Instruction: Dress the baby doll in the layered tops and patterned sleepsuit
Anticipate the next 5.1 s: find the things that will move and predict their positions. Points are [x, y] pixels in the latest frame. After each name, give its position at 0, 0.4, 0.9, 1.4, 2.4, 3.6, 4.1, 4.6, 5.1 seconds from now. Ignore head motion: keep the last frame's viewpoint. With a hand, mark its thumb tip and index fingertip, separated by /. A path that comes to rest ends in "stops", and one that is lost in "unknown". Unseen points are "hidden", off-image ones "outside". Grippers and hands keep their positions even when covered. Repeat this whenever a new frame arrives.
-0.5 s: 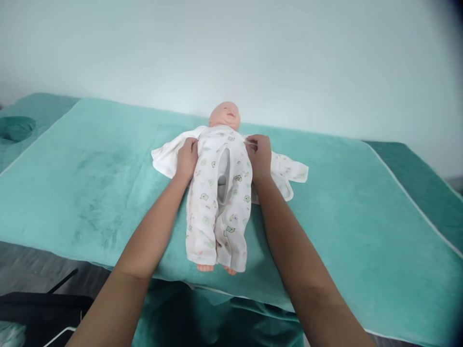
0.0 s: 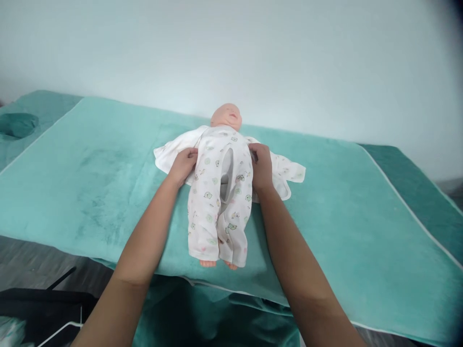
left hand: [201, 158]/[202, 154] [206, 173]/[208, 163] [213, 161]/[211, 158] unknown
right hand: [246, 156]/[244, 151] [241, 166]/[241, 163] [242, 161]/[242, 161] [238, 162]/[239, 163] [243, 160]/[241, 161] [244, 161]/[246, 165] [239, 162]/[244, 167] [239, 163]/[242, 166] [244, 160]/[242, 163]

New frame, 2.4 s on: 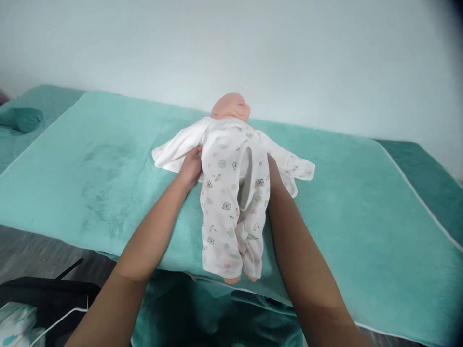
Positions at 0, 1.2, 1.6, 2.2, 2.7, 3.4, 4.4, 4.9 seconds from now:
patterned white baby pants: [233, 195] [229, 193] [228, 192] [228, 193] [227, 190] [230, 222] [232, 237] [232, 237]
right hand: [250, 155]/[247, 156] [250, 156]/[252, 161] [244, 157]/[249, 163] [245, 158]/[247, 162] [250, 155]/[248, 159] [237, 261]/[239, 248] [267, 241]/[262, 239] [240, 193]/[237, 190]

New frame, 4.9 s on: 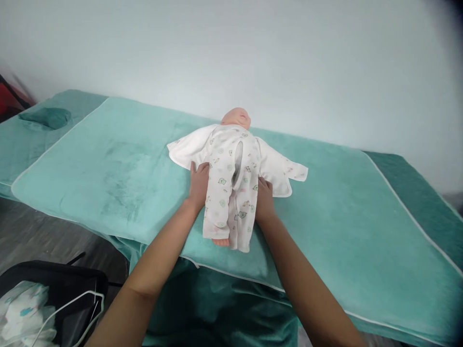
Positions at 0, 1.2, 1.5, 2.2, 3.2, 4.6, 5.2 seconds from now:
patterned white button-up baby top: [202, 147] [206, 154] [208, 156] [234, 162] [231, 170] stops
left hand: [219, 177]/[221, 170] [186, 177]/[187, 168] [181, 167]/[180, 165] [219, 150]/[223, 153] [241, 124]/[242, 126] [236, 127]/[236, 124] [241, 127]/[238, 124]
right hand: [242, 188]/[239, 186] [277, 192]/[278, 184] [280, 183]/[284, 180] [264, 133]/[264, 143] [249, 121]/[246, 125] [244, 124]/[237, 128] [238, 131]/[237, 129]

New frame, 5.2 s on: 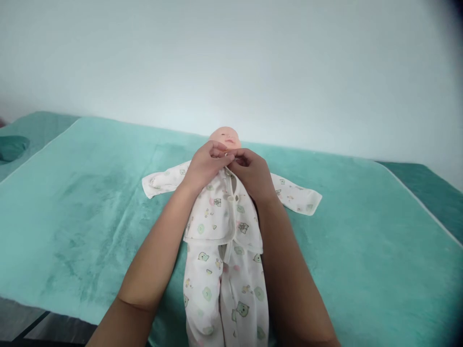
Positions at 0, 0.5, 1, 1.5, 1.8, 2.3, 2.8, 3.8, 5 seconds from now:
left hand: [231, 156]/[227, 151] [216, 168]/[223, 164] [224, 181]/[228, 177] [223, 180]/[228, 177] [223, 180]/[226, 176] [227, 178]/[226, 181] [219, 182]/[219, 180] [232, 204]/[228, 209] [231, 204]/[226, 208]
right hand: [228, 161]/[226, 157] [230, 166]/[235, 171] [236, 180]/[235, 178] [235, 180]/[233, 178] [233, 183]/[230, 178] [225, 190]/[228, 178] [233, 188]/[238, 193] [235, 197]/[243, 215] [229, 211]/[236, 204]

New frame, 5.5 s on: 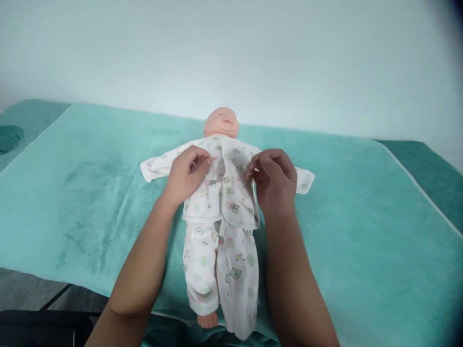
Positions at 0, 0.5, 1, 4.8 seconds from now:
patterned white button-up baby top: [222, 182] [219, 181] [220, 180] [225, 204]
white garment with teal prints: hidden hidden outside [376, 251]
left hand: [209, 160]/[209, 162] [184, 158]/[191, 147] [161, 172]/[162, 155] [211, 327]/[213, 303]
right hand: [258, 158]/[257, 163] [235, 161]/[233, 148] unknown

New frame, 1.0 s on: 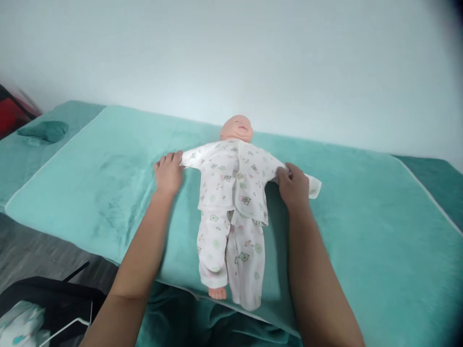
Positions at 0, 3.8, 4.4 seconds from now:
patterned white button-up baby top: [234, 178] [241, 191] [234, 180]
white garment with teal prints: [22, 326] [376, 246] [375, 250]
left hand: [181, 167]/[183, 153] [222, 294]/[225, 275] [229, 147]/[238, 139]

